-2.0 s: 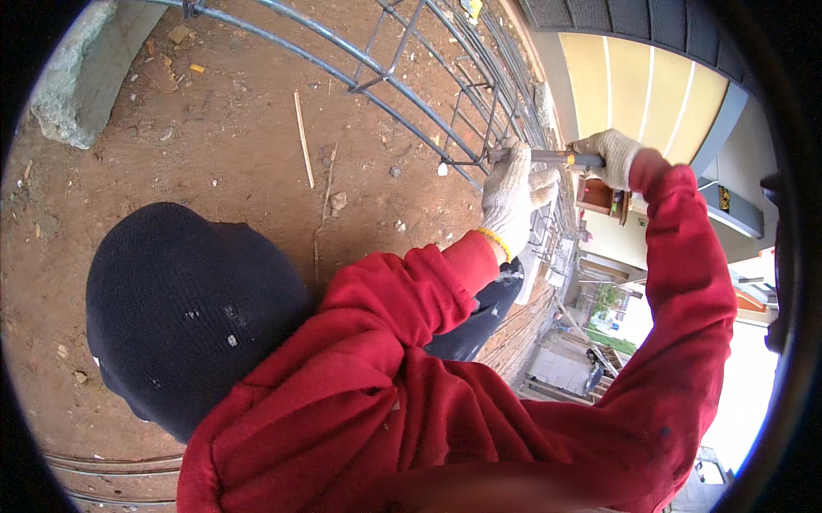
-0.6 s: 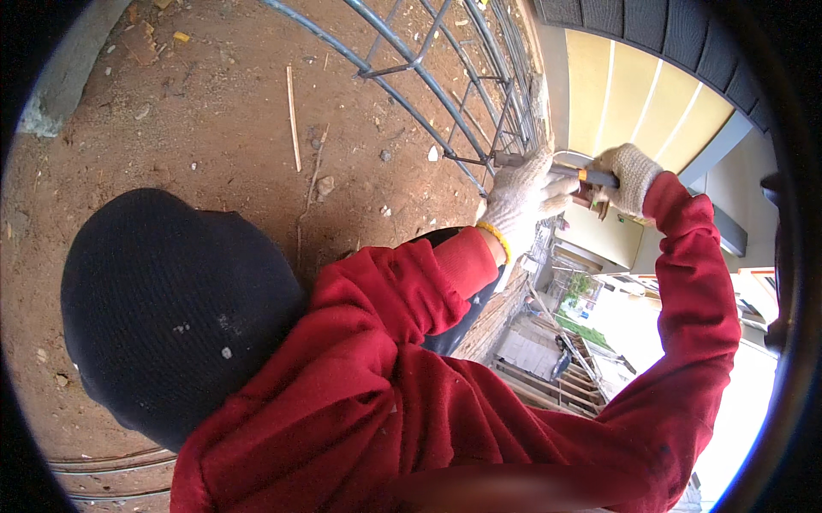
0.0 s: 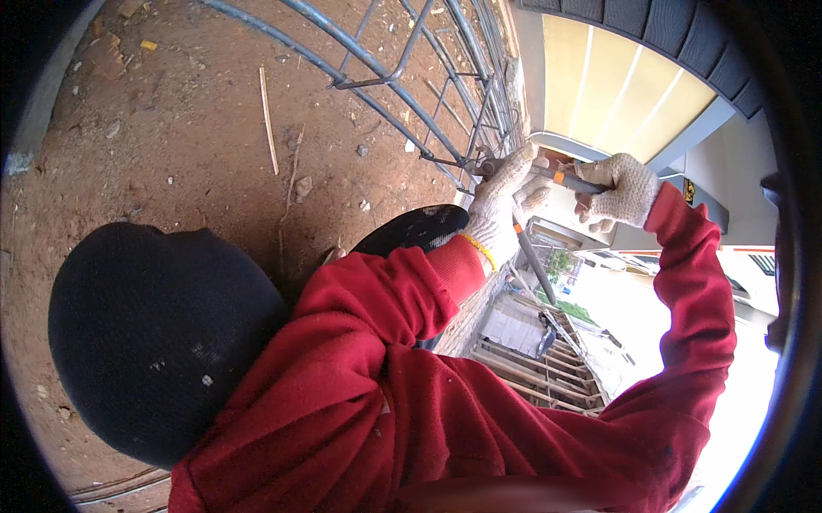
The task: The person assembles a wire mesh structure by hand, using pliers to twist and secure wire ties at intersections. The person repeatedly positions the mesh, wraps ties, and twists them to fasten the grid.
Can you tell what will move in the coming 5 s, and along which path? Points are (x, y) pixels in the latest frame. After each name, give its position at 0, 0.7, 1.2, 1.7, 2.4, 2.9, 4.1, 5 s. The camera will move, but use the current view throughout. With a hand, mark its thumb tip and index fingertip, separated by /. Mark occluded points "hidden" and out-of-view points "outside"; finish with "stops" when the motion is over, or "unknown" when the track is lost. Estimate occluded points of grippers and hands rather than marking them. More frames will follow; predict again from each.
left hand: (518, 155)/(526, 156) (515, 154)/(524, 161) (526, 150)/(534, 140) (559, 224)/(569, 235) (542, 222)/(519, 211) (553, 178)/(556, 239) (533, 141)/(529, 139) (502, 127)/(520, 140)
right hand: (583, 208)/(563, 177) (593, 224)/(592, 184) (576, 256)/(578, 237) (595, 223)/(600, 215) (580, 240)/(574, 217) (592, 228)/(581, 203) (598, 237)/(608, 181) (589, 200)/(584, 170)

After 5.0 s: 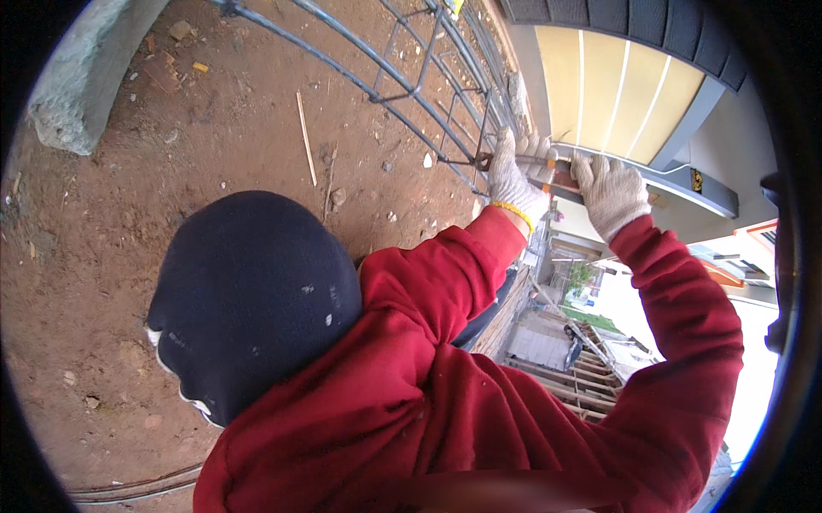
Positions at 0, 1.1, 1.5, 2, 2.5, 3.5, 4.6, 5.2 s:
pliers with grey and orange handles: (539, 173) (504, 233) (422, 211) (316, 205) (346, 176) hidden (350, 192) (350, 192)
left hand: (503, 132)/(520, 140) (518, 215)/(507, 233) (409, 213)/(398, 221) (363, 209)/(360, 210) (414, 224)/(405, 226) (403, 242)/(396, 228) (334, 166)/(335, 153) (311, 169)/(312, 156)
right hand: (586, 184)/(578, 159) (515, 275)/(502, 267) (452, 242)/(446, 233) (381, 222)/(374, 204) (423, 220)/(435, 182) (438, 248)/(431, 200) (539, 117)/(541, 88) (449, 53)/(450, 32)

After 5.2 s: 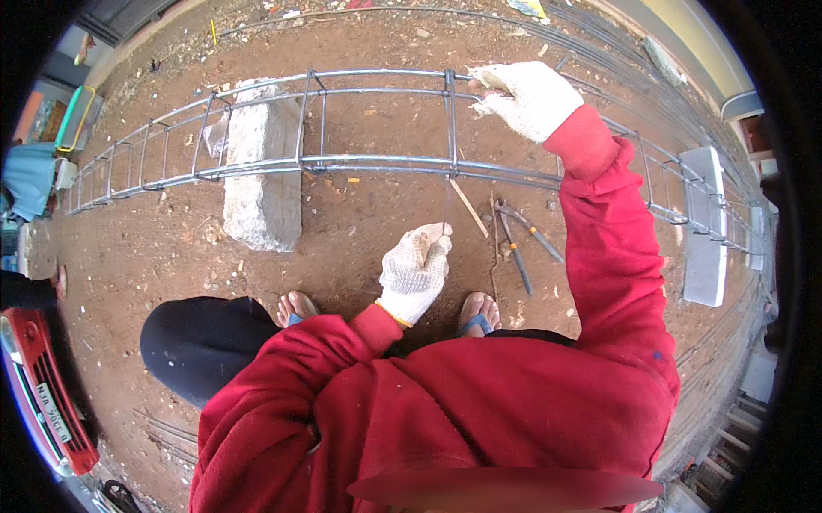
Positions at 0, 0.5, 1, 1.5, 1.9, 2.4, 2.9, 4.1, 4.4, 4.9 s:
thin metal tie wire: (444, 218) (429, 153) (447, 145) (454, 167) (453, 172) (457, 163) (463, 165) (458, 152) stops
left hand: (441, 238)/(441, 227) (433, 167)/(431, 155) (448, 168)/(452, 160) (449, 171)/(456, 168) (445, 175)/(448, 171) (451, 178)/(457, 168) (459, 172)/(453, 182) (458, 168)/(450, 172) (464, 169)/(452, 172) (461, 174)/(453, 174)
right hand: (483, 100)/(477, 78) (472, 118)/(469, 94) (452, 130)/(459, 126) (473, 190)/(459, 165) (470, 200)/(459, 180) (480, 192)/(470, 169) (482, 180)/(479, 148) (473, 135)/(472, 100) (474, 144)/(480, 108) (473, 151)/(457, 129)

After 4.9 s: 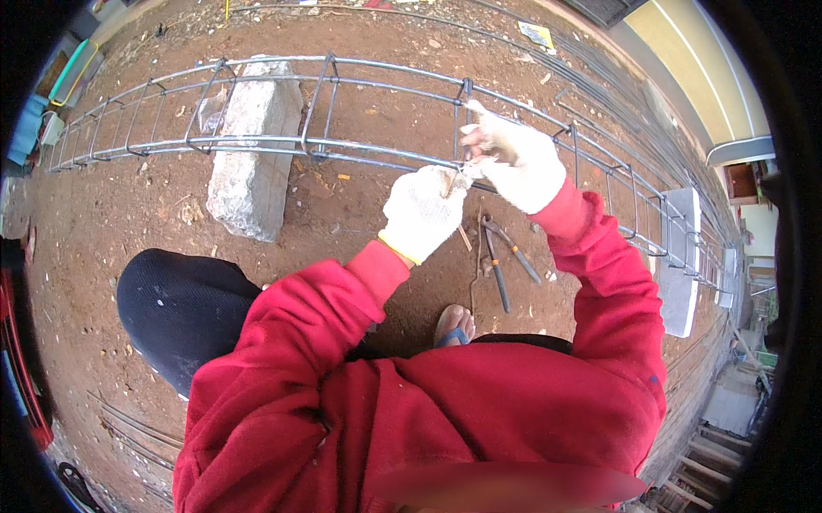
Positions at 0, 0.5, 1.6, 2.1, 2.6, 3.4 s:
thin metal tie wire: (465, 164) (445, 156) (455, 155) (450, 165) (441, 167) (449, 174)
left hand: (461, 183)/(453, 182) (434, 130)/(408, 131) (460, 183)/(439, 163) (428, 164)/(426, 154) (469, 173)/(462, 138) (498, 290)/(462, 299)
right hand: (480, 161)/(468, 137) (474, 177)/(463, 142) (504, 116)/(486, 115) (506, 148)/(492, 132) (357, 201)/(333, 170) (513, 267)/(522, 245)

